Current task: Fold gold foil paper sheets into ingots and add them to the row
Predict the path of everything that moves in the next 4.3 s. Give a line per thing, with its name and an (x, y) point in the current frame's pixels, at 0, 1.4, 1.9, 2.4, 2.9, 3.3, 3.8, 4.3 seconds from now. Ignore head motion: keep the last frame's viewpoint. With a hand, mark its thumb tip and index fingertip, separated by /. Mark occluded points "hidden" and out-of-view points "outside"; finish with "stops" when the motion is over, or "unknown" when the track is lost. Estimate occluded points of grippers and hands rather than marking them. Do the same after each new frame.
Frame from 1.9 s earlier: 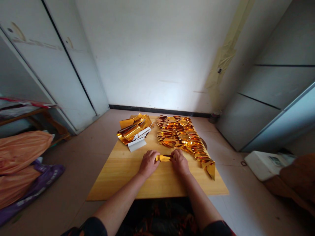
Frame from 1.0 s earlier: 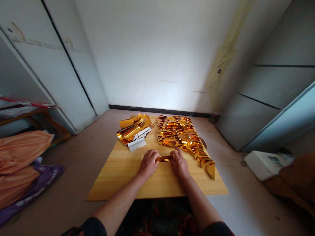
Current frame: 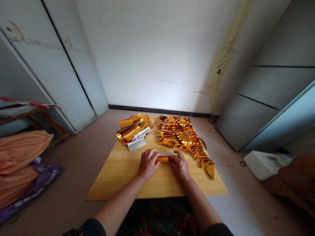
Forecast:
left hand: (157, 161)/(161, 156) (157, 159)/(161, 158) (157, 160)/(161, 160) (156, 161)/(159, 161) (157, 161)/(158, 164) (158, 158)/(157, 159) stops

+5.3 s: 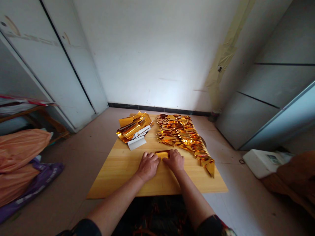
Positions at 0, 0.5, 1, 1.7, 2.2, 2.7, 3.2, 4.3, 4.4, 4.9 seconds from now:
gold foil paper sheet: (162, 155) (164, 155) (164, 155) (165, 157) (166, 160) (166, 162) (165, 162) (164, 163) stops
left hand: (158, 161)/(161, 162) (159, 161)/(160, 162) (158, 159)/(160, 149) (155, 160)/(158, 160) (157, 168)/(162, 165) (159, 172)/(162, 168) (158, 172)/(162, 169) (159, 170)/(162, 169) (159, 170)/(163, 169) (158, 170)/(164, 166)
right hand: (165, 158)/(169, 156) (175, 156)/(171, 156) (174, 156)/(172, 153) (175, 160)/(170, 157) (177, 162)/(172, 164) (176, 157)/(172, 154) (173, 159)/(170, 150) (168, 163)/(166, 164) (169, 163)/(166, 164) (171, 167)/(167, 165)

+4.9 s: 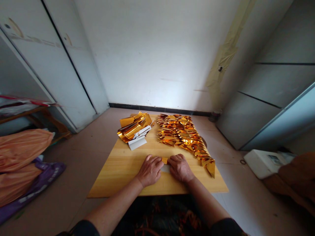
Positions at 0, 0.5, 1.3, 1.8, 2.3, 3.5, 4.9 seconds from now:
left hand: (159, 170)/(165, 166) (160, 169)/(165, 166) (165, 170)/(163, 170) (165, 170)/(164, 170) (162, 169)/(162, 172) (161, 175)/(166, 172) (161, 166)/(164, 168)
right hand: (171, 166)/(168, 165) (173, 175)/(170, 170) (171, 173)/(170, 170) (171, 165)/(172, 168) (171, 168)/(171, 168) (172, 165)/(171, 166) (169, 169)/(166, 169)

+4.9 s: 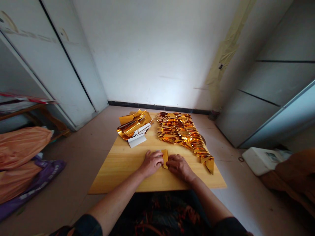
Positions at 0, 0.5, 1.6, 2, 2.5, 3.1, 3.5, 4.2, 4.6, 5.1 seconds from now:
left hand: (160, 163)/(163, 165) (157, 163)/(162, 166) (161, 166)/(161, 166) (162, 167)/(161, 165) (160, 166)/(160, 165) (159, 166)/(159, 164) (159, 166)/(161, 163) (159, 166)/(161, 166) (158, 167)/(161, 166) (162, 173)/(165, 165)
right hand: (169, 167)/(166, 166) (169, 163)/(165, 162) (169, 159)/(164, 158) (167, 163)/(162, 163) (164, 166)/(163, 166) (166, 161)/(165, 163) (164, 161)/(165, 162) (168, 160)/(165, 162) (169, 160)/(165, 161) (170, 156)/(168, 157)

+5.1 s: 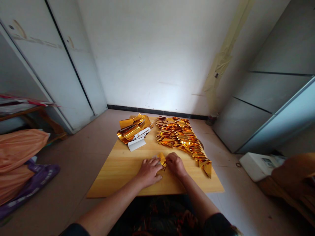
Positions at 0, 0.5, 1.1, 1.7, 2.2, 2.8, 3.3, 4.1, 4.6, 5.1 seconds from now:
gold foil paper sheet: (163, 161) (161, 159) (160, 165) (161, 167) (160, 169) (162, 169) (160, 168) (164, 164) stops
left hand: (161, 178)/(163, 169) (166, 177)/(165, 167) (157, 161)/(163, 163) (162, 163)/(162, 166) (159, 166)/(158, 169) (161, 167)/(162, 165) (159, 169)/(165, 165) (160, 167)/(161, 162) stops
right hand: (169, 160)/(166, 162) (168, 163)/(164, 163) (165, 171)/(162, 171) (166, 166)/(165, 168) (166, 165)/(162, 165) (168, 165)/(163, 165) (165, 174)/(160, 171) (167, 174)/(167, 173) (165, 170)/(167, 173) (165, 170)/(167, 174)

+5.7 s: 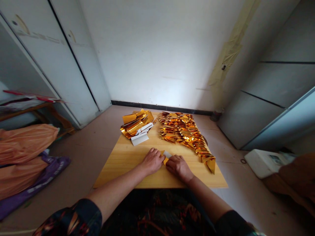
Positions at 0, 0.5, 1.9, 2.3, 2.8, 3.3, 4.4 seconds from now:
right hand: (167, 166)/(168, 167) (169, 161)/(170, 165) (170, 163)/(169, 166) (170, 161)/(169, 164) (170, 158)/(170, 161) (169, 158)/(170, 160) (169, 168)/(166, 168)

